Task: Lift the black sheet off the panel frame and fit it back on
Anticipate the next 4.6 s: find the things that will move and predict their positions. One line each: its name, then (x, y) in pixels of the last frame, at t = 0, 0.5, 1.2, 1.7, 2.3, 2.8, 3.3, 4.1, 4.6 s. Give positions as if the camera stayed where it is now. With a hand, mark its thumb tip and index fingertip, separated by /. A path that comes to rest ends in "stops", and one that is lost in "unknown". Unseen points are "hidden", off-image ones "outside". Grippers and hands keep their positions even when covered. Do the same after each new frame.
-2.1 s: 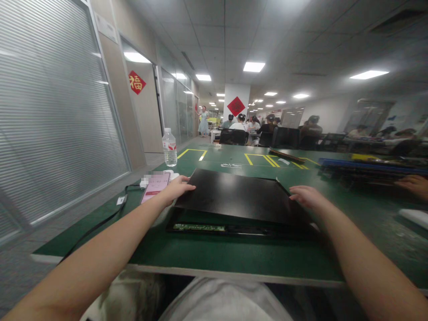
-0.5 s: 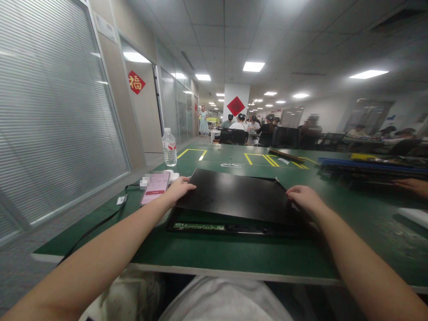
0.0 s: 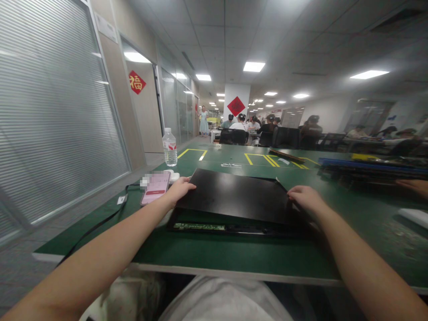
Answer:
left hand: (199, 187)/(195, 182) (198, 187)/(195, 181) (197, 187)/(195, 182) (198, 187)/(195, 181) (195, 184)/(194, 178) (195, 190)/(193, 185) (194, 194)/(193, 190) (189, 197)/(194, 195) (187, 196)/(193, 196)

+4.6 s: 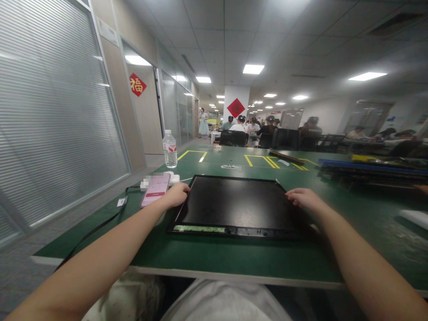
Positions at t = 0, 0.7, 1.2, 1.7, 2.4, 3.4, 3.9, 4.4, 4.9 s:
left hand: (187, 198)/(193, 198) (197, 208)/(200, 192) (191, 226)/(206, 200) (191, 225)/(209, 200) (196, 200)/(199, 194) (188, 195)/(192, 192) (189, 192)/(194, 185) (193, 184)/(191, 175) (198, 181)/(198, 177)

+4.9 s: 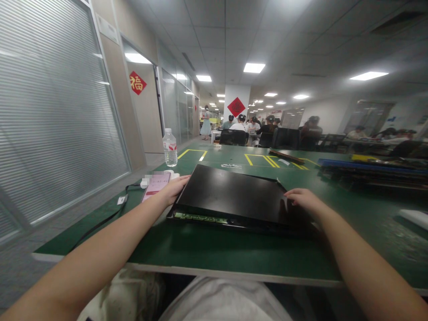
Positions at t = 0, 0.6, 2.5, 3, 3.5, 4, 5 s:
black sheet: (233, 193) (234, 196) (299, 172) (321, 178) (313, 181) (306, 183) (304, 180)
left hand: (198, 179)/(198, 176) (199, 187)/(197, 185) (203, 193)/(201, 184) (203, 200)/(202, 190) (204, 203)/(204, 194) stops
right hand: (288, 197)/(284, 197) (288, 197)/(284, 198) (330, 176)/(332, 176) (338, 179)/(344, 179) unknown

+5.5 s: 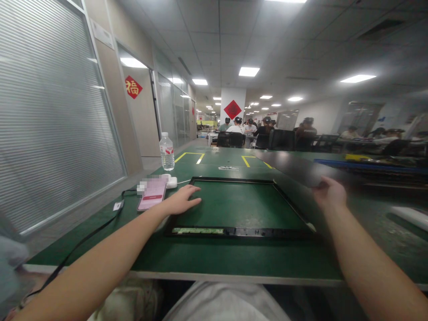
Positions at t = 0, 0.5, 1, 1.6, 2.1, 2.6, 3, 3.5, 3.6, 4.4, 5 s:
black sheet: (280, 179) (258, 177) (245, 185) (232, 187) (230, 188) (229, 188) (230, 191) (234, 194) stops
left hand: (201, 200)/(202, 191) (189, 175)/(193, 178) (192, 182)/(193, 182) unknown

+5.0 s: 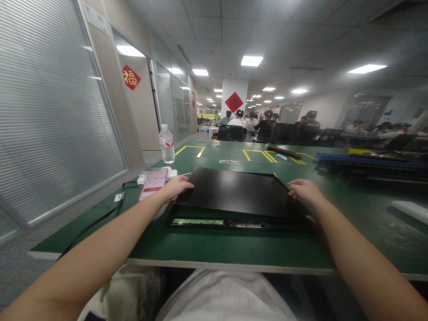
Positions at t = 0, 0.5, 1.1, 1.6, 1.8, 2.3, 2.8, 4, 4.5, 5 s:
right hand: (290, 188)/(287, 186) (287, 191)/(284, 188) (290, 189)/(286, 185) (290, 190)/(286, 187) (290, 190)/(287, 188) (289, 189)/(285, 187) (289, 194)/(285, 194) (294, 200)/(284, 194) stops

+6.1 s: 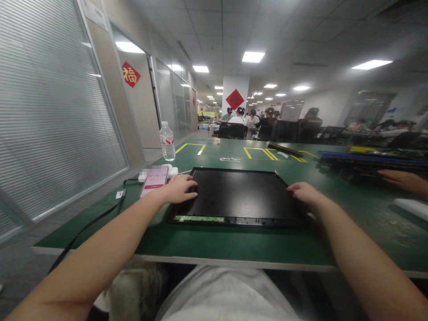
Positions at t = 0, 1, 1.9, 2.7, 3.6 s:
left hand: (196, 195)/(198, 187) (184, 217)/(204, 191) (187, 214)/(206, 191) (187, 190)/(192, 190) (185, 190)/(192, 189)

